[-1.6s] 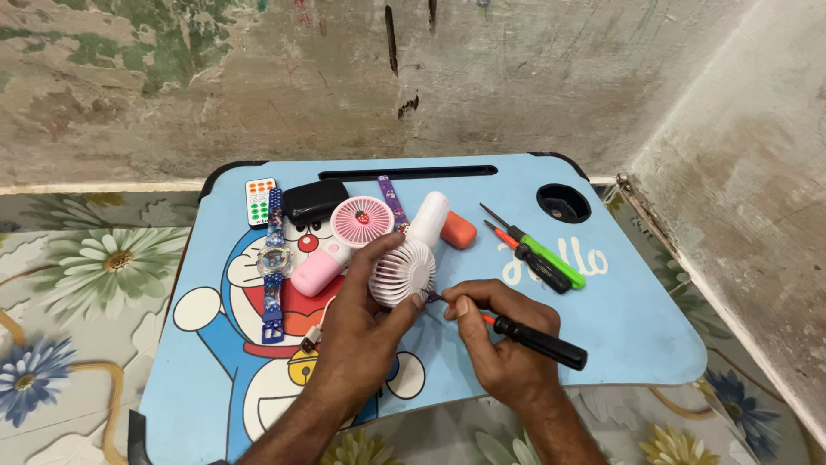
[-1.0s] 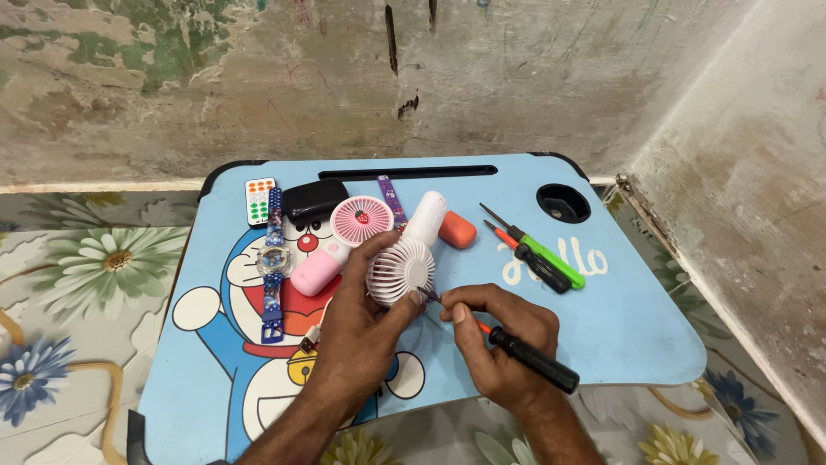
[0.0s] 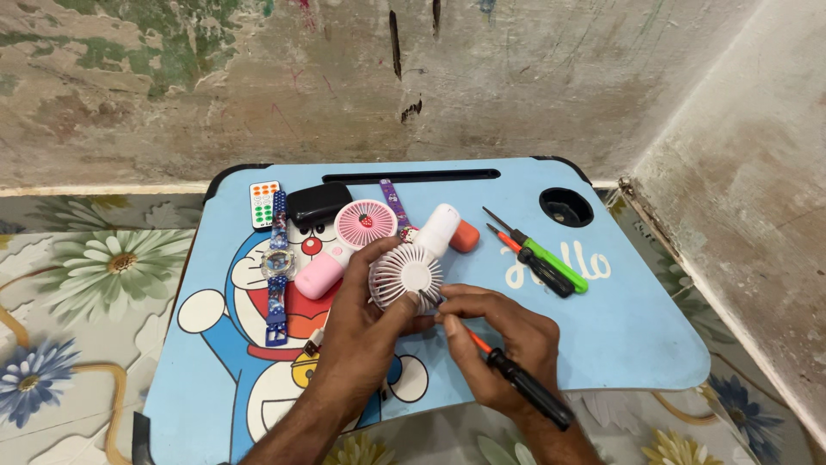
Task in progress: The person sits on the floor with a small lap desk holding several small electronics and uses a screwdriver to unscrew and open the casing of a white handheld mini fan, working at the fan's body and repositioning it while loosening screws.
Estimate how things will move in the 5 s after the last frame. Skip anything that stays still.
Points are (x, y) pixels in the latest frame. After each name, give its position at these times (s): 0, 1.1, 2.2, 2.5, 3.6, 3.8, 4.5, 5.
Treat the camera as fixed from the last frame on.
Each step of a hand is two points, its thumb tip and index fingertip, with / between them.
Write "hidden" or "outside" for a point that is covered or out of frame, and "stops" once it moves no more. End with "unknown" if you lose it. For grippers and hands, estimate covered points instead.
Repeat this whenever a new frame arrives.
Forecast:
white handheld mini fan: (417, 258) (425, 264) (428, 281) (432, 288) (433, 296) stops
black-handled screwdriver with orange shaft: (499, 359) (515, 345) (523, 318) (501, 317) (477, 319) (478, 323) (474, 320) (481, 320)
left hand: (411, 297)/(399, 238) (425, 300)/(408, 248) (434, 323)/(410, 252) (429, 331)/(415, 256) (437, 332)/(403, 253) (435, 330)/(402, 256) (437, 328)/(405, 254) (431, 332)/(404, 258)
right hand: (453, 321)/(450, 306) (476, 306)/(463, 290) (469, 293)/(496, 267) (448, 314)/(467, 274) (451, 314)/(467, 285) (449, 313)/(463, 287) (474, 312)/(470, 285) (450, 312)/(470, 294)

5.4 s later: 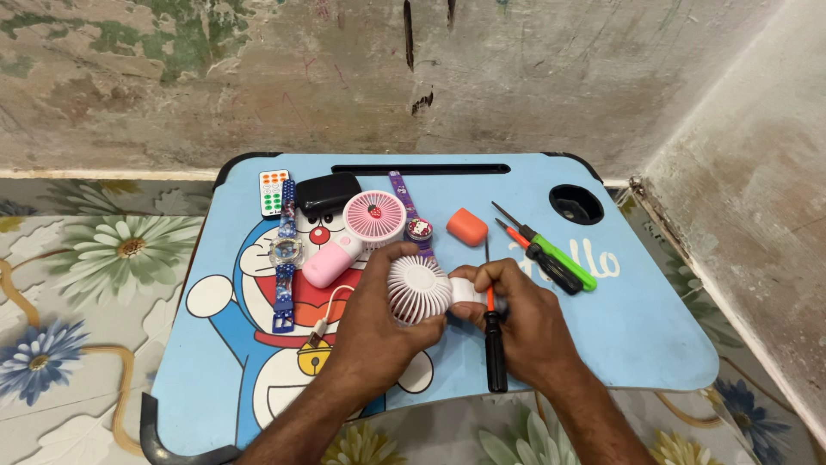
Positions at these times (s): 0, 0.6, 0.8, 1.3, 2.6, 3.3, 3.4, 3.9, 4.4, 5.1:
black-handled screwdriver with orange shaft: (492, 316) (506, 301) (506, 302) (506, 302) (528, 284) (546, 278) (544, 278) (544, 279) (534, 279) (520, 282)
left hand: (439, 325)/(414, 249) (437, 276)/(409, 249) (433, 276)/(409, 256) (440, 288)/(413, 252) (448, 303)/(401, 241) (452, 311)/(405, 244) (451, 310)/(406, 245) (459, 311)/(411, 246) (462, 317)/(408, 247) (456, 326)/(414, 237)
right hand: (458, 307)/(481, 290) (475, 300)/(496, 269) (474, 300)/(496, 272) (476, 297)/(495, 271) (493, 277)/(517, 247) (514, 253)/(515, 241) (512, 255)/(513, 240) (509, 260)/(516, 240) (494, 265)/(514, 244) (479, 283)/(502, 246)

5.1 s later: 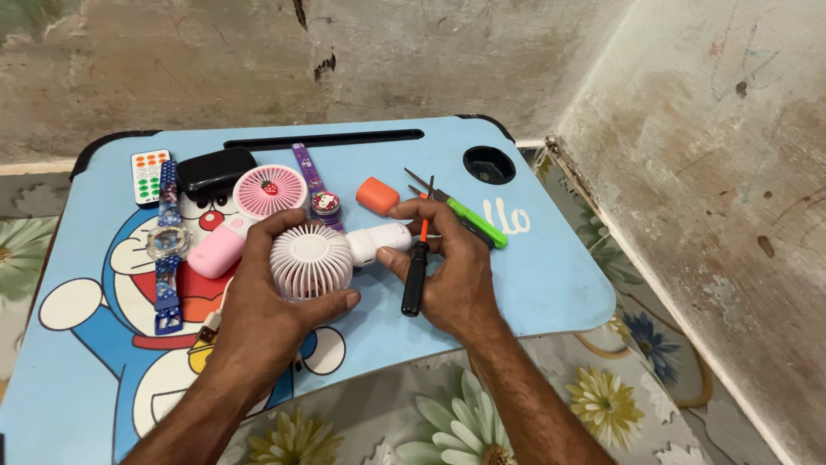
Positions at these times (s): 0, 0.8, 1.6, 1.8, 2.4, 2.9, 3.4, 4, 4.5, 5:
black-handled screwdriver with orange shaft: (421, 248) (424, 244) (412, 252) (412, 253) (442, 263) (426, 244) (416, 252) stops
left hand: (355, 302)/(305, 211) (354, 303)/(306, 223) (362, 304)/(315, 224) (360, 301)/(312, 223) (344, 299)/(294, 216) (331, 304)/(290, 218) (327, 299)/(284, 206) (324, 298)/(282, 212) (335, 305)/(281, 226) (336, 306)/(289, 221)
right hand: (379, 253)/(399, 212) (388, 241)/(404, 209) (378, 263)/(394, 213) (379, 267)/(394, 215) (401, 249)/(394, 235) (391, 244)/(396, 203) (375, 264)/(381, 223) (371, 271)/(378, 230) stops

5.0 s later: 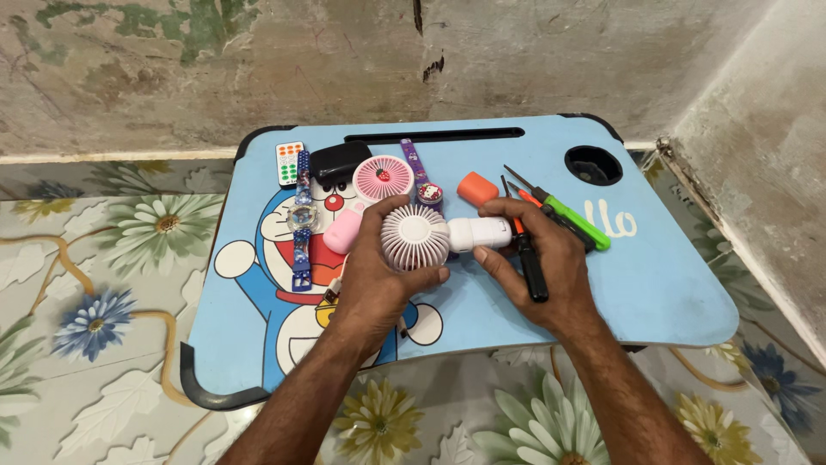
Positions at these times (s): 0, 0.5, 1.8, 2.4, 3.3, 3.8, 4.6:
white handheld mini fan: (439, 236) (440, 237) (439, 240) (445, 244) (439, 255) stops
black-handled screwdriver with orange shaft: (523, 240) (521, 240) (516, 244) (523, 244) (515, 248) (514, 250) (498, 272)
left hand: (447, 280)/(410, 203) (448, 280)/(409, 202) (446, 271)/(414, 199) (446, 270)/(420, 200) (435, 277)/(425, 212) (428, 286)/(424, 215) (434, 285)/(415, 231)
right hand: (479, 252)/(491, 210) (479, 252)/(491, 211) (474, 264)/(486, 222) (477, 268)/(489, 230) (476, 285)/(476, 238) (503, 261)/(488, 243) (517, 254)/(489, 240)

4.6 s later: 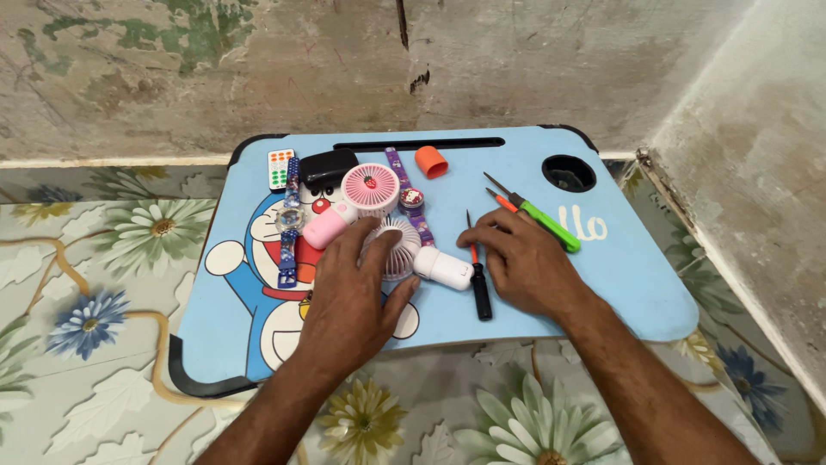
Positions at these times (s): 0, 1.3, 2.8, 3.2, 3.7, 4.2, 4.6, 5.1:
right hand: (494, 255)/(467, 242) (488, 251)/(463, 240) (462, 253)/(453, 234) (459, 248)/(455, 234) (457, 253)/(454, 236) (459, 250)/(460, 231) (470, 243)/(470, 232) (469, 246)/(469, 233)

